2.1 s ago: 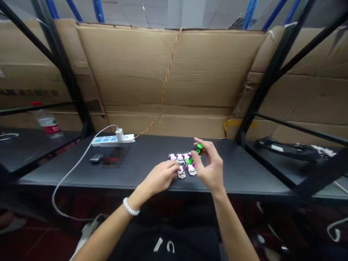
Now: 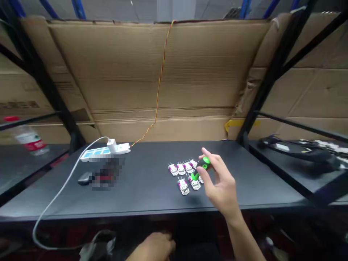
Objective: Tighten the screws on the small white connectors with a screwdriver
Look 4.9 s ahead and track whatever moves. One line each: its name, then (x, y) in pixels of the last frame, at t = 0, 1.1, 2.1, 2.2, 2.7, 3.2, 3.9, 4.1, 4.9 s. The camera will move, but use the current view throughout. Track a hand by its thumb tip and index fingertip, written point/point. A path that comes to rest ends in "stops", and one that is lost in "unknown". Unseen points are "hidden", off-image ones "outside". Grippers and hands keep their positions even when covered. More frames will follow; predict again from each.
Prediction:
green and black screwdriver: (198, 171) (195, 163) (193, 170) (194, 170) (190, 168) (191, 168) (192, 167) (193, 169) (202, 169)
left hand: (169, 260)/(180, 257) (181, 194)/(185, 185) (183, 193)/(187, 185) stops
right hand: (200, 168)/(201, 150) (200, 164)/(195, 147) (190, 165)/(192, 151) (193, 164)/(193, 149) (194, 164)/(189, 147) (190, 164)/(190, 148) (193, 162)/(189, 146) (194, 165)/(192, 148) (204, 170)/(210, 147)

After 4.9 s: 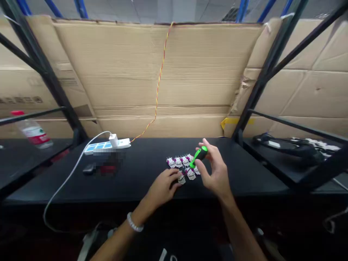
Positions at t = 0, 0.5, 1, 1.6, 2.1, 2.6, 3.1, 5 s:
green and black screwdriver: (196, 159) (200, 158) (201, 159) (206, 158) (237, 146) (229, 163) stops
left hand: (180, 184)/(184, 177) (179, 183)/(182, 177) (182, 187)/(186, 181) (182, 189)/(186, 182) (180, 185)/(185, 179) (181, 184)/(185, 180) (181, 184)/(185, 180) (183, 176)/(185, 182)
right hand: (197, 160)/(203, 140) (200, 157)/(206, 139) (198, 155)/(205, 146) (204, 153)/(212, 144) (246, 144)/(246, 147) (226, 149)/(223, 145) (224, 150)/(222, 146) (224, 150)/(220, 146)

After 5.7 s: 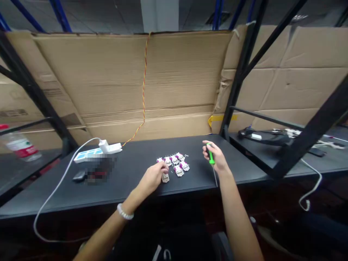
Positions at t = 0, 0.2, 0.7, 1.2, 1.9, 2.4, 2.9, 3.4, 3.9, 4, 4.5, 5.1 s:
green and black screwdriver: (212, 158) (211, 158) (211, 158) (211, 158) (212, 158) (211, 158) (211, 156) (190, 152) (175, 157) (174, 157) (173, 158) (172, 160)
left hand: (165, 169)/(167, 173) (162, 170)/(163, 175) (155, 171)/(158, 175) (158, 170)/(159, 174) (163, 176)/(164, 180) (164, 177)/(166, 181) (164, 179)/(166, 181) (165, 181)/(166, 182) stops
right hand: (206, 146)/(204, 143) (206, 146)/(204, 143) (206, 146)/(204, 143) (206, 146)/(205, 143) (206, 146)/(205, 142) (206, 146)/(205, 143) (211, 144)/(206, 141) (192, 148)/(196, 136) (175, 155)/(181, 143) (174, 155)/(180, 143) (172, 158)/(178, 145) (170, 161)/(176, 147)

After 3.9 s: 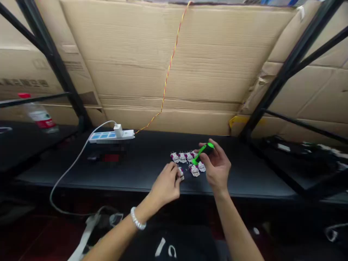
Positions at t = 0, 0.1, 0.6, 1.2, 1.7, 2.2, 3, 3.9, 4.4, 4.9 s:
green and black screwdriver: (199, 156) (198, 156) (198, 157) (197, 159) (195, 158) (191, 156) stops
right hand: (201, 154)/(208, 141) (200, 154)/(207, 142) (197, 157)/(206, 143) (194, 159)/(203, 145) (190, 155)/(199, 141) (189, 155)/(192, 140) (192, 154)/(190, 141) (194, 155)/(190, 138) (192, 154)/(188, 139) (185, 155)/(186, 142)

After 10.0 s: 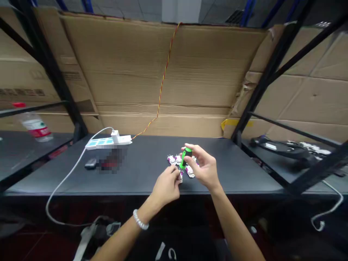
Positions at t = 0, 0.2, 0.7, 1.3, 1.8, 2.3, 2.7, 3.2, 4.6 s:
green and black screwdriver: (184, 160) (205, 156) (222, 151) (226, 152) (221, 154) (222, 155) (220, 156) (214, 157) (185, 158)
small white and purple connector: (180, 177) (174, 174) hidden hidden (174, 173) stops
left hand: (176, 181)/(180, 182) (170, 178)/(174, 180) (181, 170)/(182, 174) (178, 167)/(181, 171) (172, 175)/(175, 180) (173, 174)/(175, 178) (173, 174)/(175, 179) (172, 175)/(176, 180) (175, 179)/(175, 180)
right hand: (185, 158)/(184, 146) (209, 153)/(213, 142) (228, 149)/(235, 140) (233, 150)/(239, 141) (228, 151)/(235, 142) (229, 153)/(236, 142) (226, 153)/(233, 143) (221, 154)/(226, 143) (188, 154)/(189, 143)

